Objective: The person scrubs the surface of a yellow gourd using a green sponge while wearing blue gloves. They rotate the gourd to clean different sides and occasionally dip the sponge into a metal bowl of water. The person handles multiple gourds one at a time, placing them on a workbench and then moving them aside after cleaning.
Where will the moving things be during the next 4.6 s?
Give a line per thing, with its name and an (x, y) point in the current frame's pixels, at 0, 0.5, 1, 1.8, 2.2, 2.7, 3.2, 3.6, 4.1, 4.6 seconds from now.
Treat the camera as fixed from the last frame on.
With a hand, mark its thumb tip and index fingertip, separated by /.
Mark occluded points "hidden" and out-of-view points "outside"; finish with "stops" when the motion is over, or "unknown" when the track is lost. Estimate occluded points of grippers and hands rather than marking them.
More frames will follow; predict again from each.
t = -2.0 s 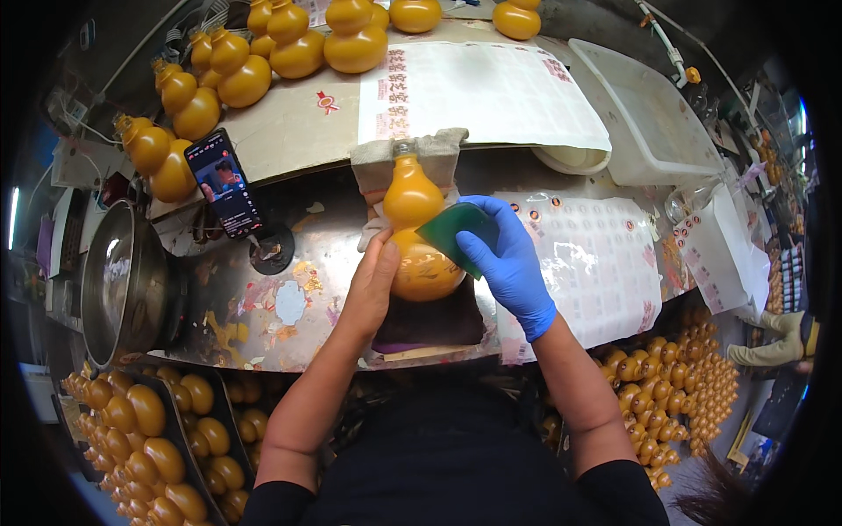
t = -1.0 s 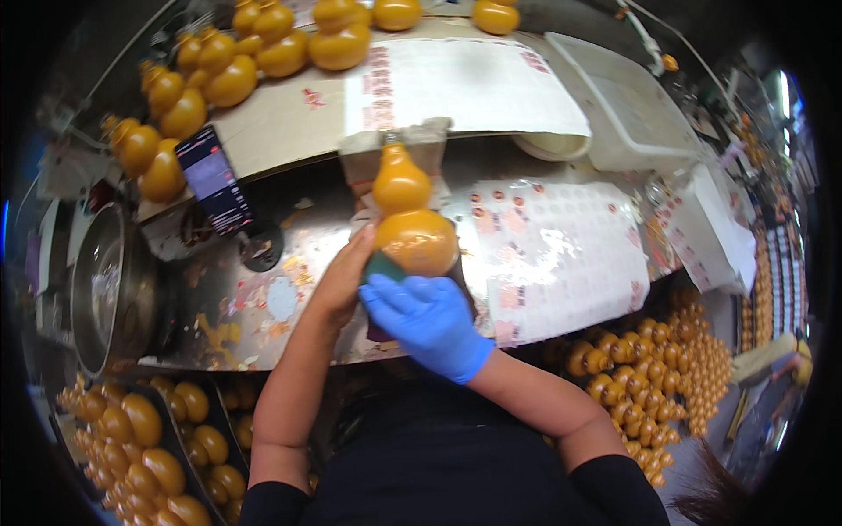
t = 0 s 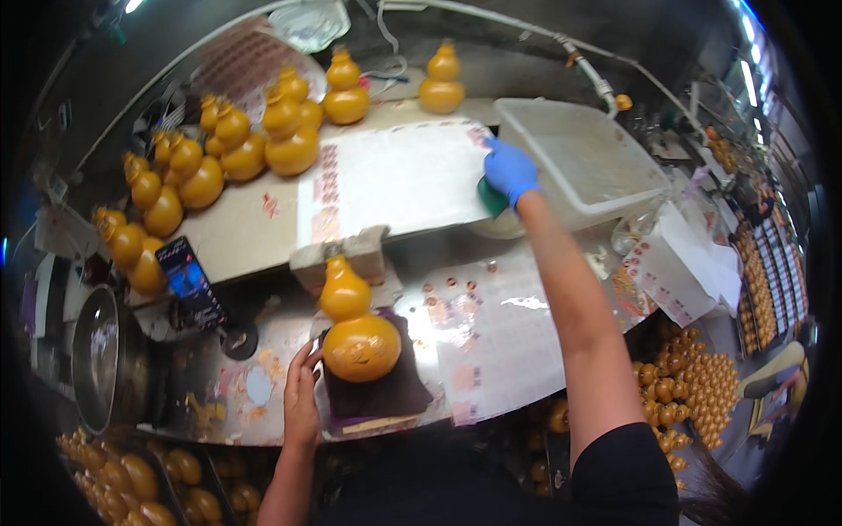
flat green scraper pad: (491, 197) (522, 324) (546, 379) (531, 419) (521, 425) (528, 382) (434, 309) (435, 323) (430, 331) (428, 336)
small round logo decal: (491, 267) (497, 267) hidden hidden hidden (495, 321) (353, 295) stops
left hand: (301, 363)/(310, 343) (299, 363)/(308, 341) (314, 367)/(315, 343) (282, 366)/(294, 345) (289, 365)/(301, 341) (320, 311)/(319, 286) (341, 299)/(336, 275) (346, 293)/(340, 273) (356, 295)/(340, 273) (346, 296)/(341, 275)
right hand: (492, 154)/(486, 144) (510, 282)/(495, 263) (532, 340)/(513, 321) (551, 381)/(536, 386) (534, 387)/(534, 397) (498, 330)/(498, 326) (362, 296)/(369, 287) (367, 282)/(373, 276) (381, 286)/(361, 274) (373, 281)/(379, 287)

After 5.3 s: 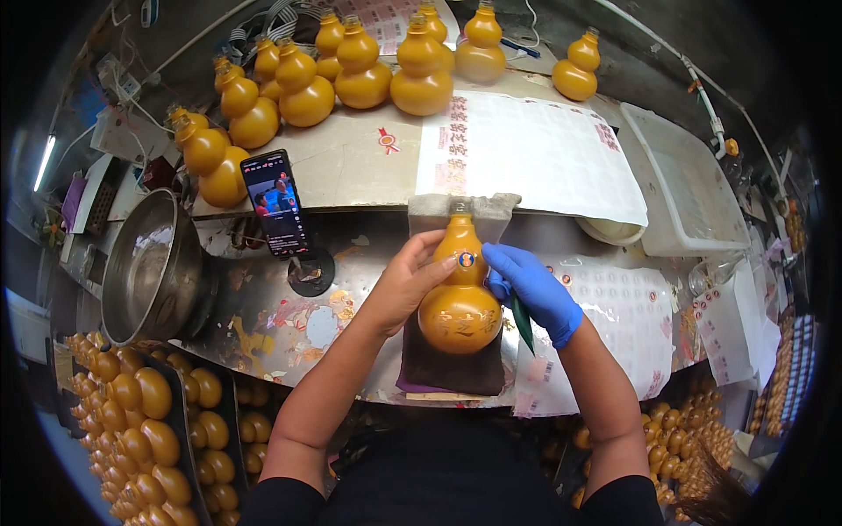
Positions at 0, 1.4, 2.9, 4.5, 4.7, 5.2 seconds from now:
flat green scraper pad: (521, 321) (512, 324) (514, 326) (475, 224) (494, 239) (504, 244)
left hand: (453, 261)/(450, 235) (450, 252)/(449, 235) (456, 255)/(452, 240) (467, 259)/(458, 241) (458, 242)/(457, 240) (442, 241)/(463, 238)
right hand: (478, 254)/(476, 268) (469, 253)/(467, 268) (465, 261)/(471, 256) (477, 224)/(483, 203) (491, 232)/(506, 215) (495, 249)/(503, 226)

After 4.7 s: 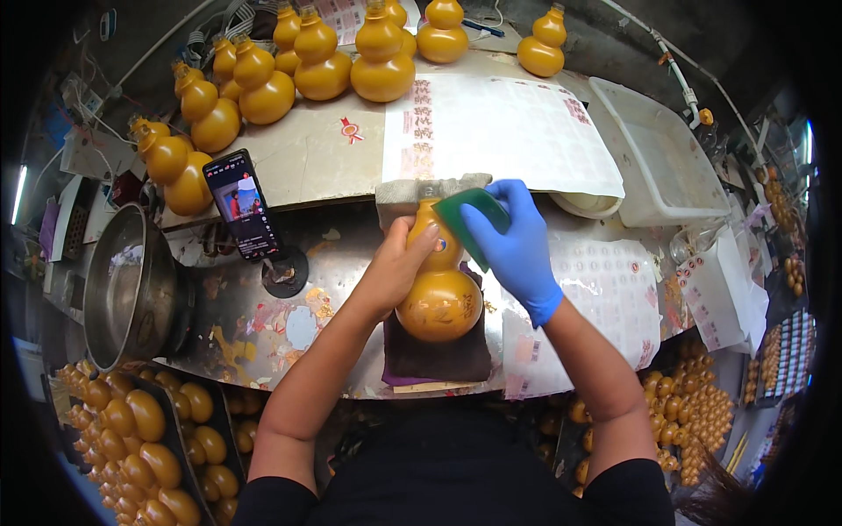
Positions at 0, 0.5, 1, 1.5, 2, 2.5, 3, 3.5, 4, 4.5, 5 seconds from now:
yellow gourd-shaped bottle: (437, 283) (437, 282) (438, 283) (438, 284) (439, 283) (491, 386) (565, 508) outside hidden hidden hidden
flat green scraper pad: (468, 221) (479, 226) (466, 251) (441, 217) (467, 187) (494, 416) outside outside (570, 516) (585, 478) (604, 406)
left hand: (432, 227)/(431, 225) (415, 228)/(436, 222) (418, 227)/(440, 222) (440, 252)/(438, 228) (433, 229)/(429, 225) (450, 357)/(461, 283) (518, 315)/(534, 267) (504, 353)/(512, 320) (445, 146)/(447, 129) (556, 19)/(552, 3) (549, 11)/(538, 7)
right hand: (465, 214)/(479, 196) (470, 231)/(476, 207) (473, 253)/(464, 235) (446, 212)/(441, 194) (470, 182)/(464, 177) (487, 378)/(508, 350) (583, 513)/(583, 514) outside (653, 509)/(649, 504) (664, 429)/(654, 424) (625, 364)/(604, 361)

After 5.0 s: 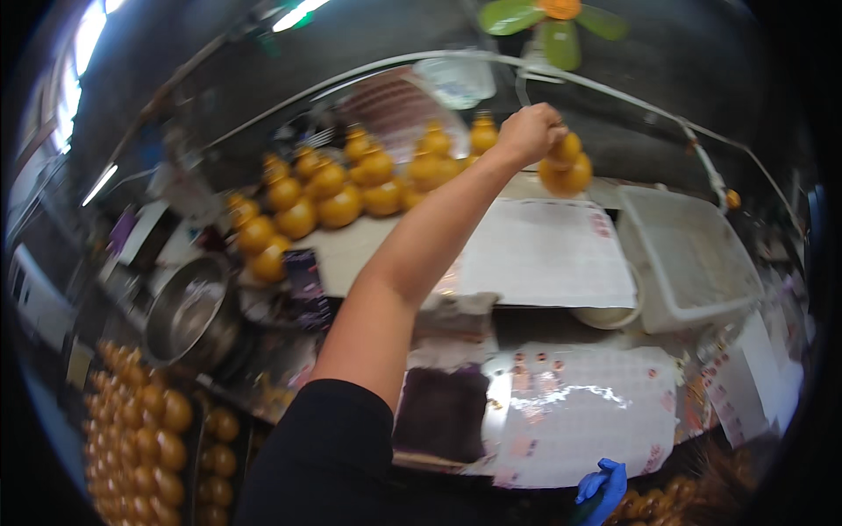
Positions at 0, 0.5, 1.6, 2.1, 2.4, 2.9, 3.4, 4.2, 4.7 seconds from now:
yellow gourd-shaped bottle: (564, 166) (175, 241) (180, 311) (199, 339) (416, 390) (432, 377) (436, 367) (446, 365) (455, 370)
flat green scraper pad: (591, 505) (530, 496) (515, 486) (460, 488) (447, 464) (457, 445) (548, 522) outside (500, 499)
barcode label decal: hidden hidden hidden hidden hidden (579, 446) (583, 459) (551, 486) (456, 412)
left hand: (561, 135)/(554, 131) (147, 239)/(145, 234) (178, 291)/(171, 288) (158, 282)/(161, 288) (406, 319)/(406, 315) (430, 420)/(425, 370) (436, 408)/(431, 362) (442, 412)/(417, 351) (440, 416)/(432, 362)
right hand: (620, 466)/(600, 463) (546, 446)/(529, 446) (532, 435)/(509, 440) (452, 435)/(445, 418) (407, 419)/(433, 369) (449, 391)/(463, 368) (567, 484)/(578, 457) (566, 490)/(568, 475) (490, 446)/(494, 397)

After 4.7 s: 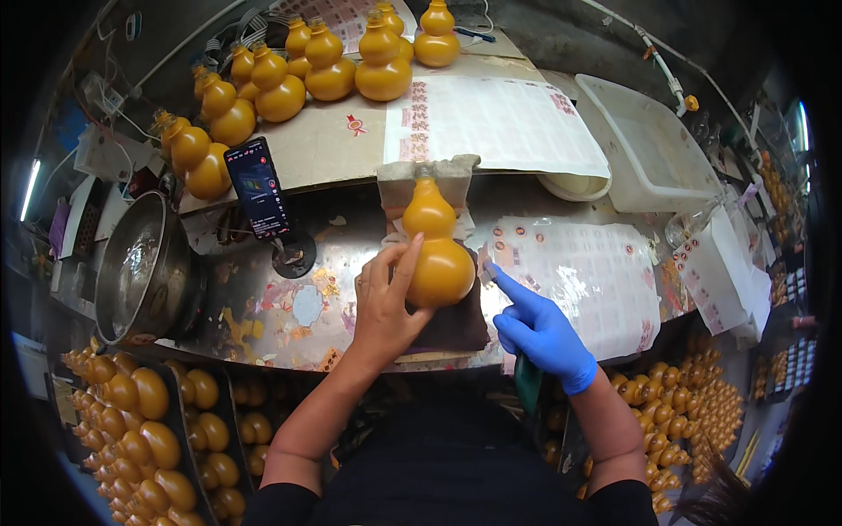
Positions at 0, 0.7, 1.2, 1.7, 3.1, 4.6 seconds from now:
flat green scraper pad: (528, 383) (509, 382) (496, 382) (502, 331) (486, 335) (460, 294)
barcode label decal: (487, 267) (440, 269) (437, 274) (436, 280) (441, 282) (432, 273)
left hand: (431, 304)/(416, 238) (431, 312)/(402, 236) (433, 277)/(407, 232) stops
right hand: (501, 323)/(492, 267) (452, 337)/(449, 274) (465, 309)/(476, 266) (453, 277)/(457, 257) (450, 277)/(454, 257) (459, 299)/(475, 278)

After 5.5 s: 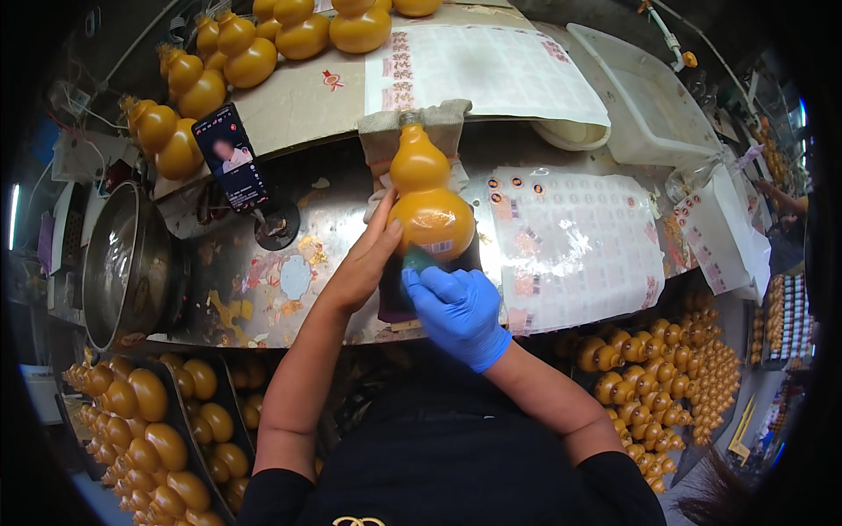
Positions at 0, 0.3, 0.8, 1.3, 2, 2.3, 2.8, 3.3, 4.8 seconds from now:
flat green scraper pad: (417, 262) (502, 263) (498, 287) (505, 268) (495, 287) (498, 288) (496, 287) (490, 286) (472, 228)
left hand: (394, 219)/(395, 192) (429, 223)/(397, 179) (422, 222)/(400, 186) (423, 212)/(401, 185) (412, 217)/(397, 190) (411, 207)/(398, 189) (411, 205)/(400, 188) (411, 213)/(398, 189) (416, 215)/(393, 188)
right hand: (425, 296)/(409, 281) (509, 227)/(492, 235) (447, 226)/(449, 210) (440, 210)/(440, 218) (451, 209)/(450, 207) (439, 210)/(450, 209) (445, 209)/(450, 211) (448, 207)/(448, 209) (472, 226)/(474, 207)

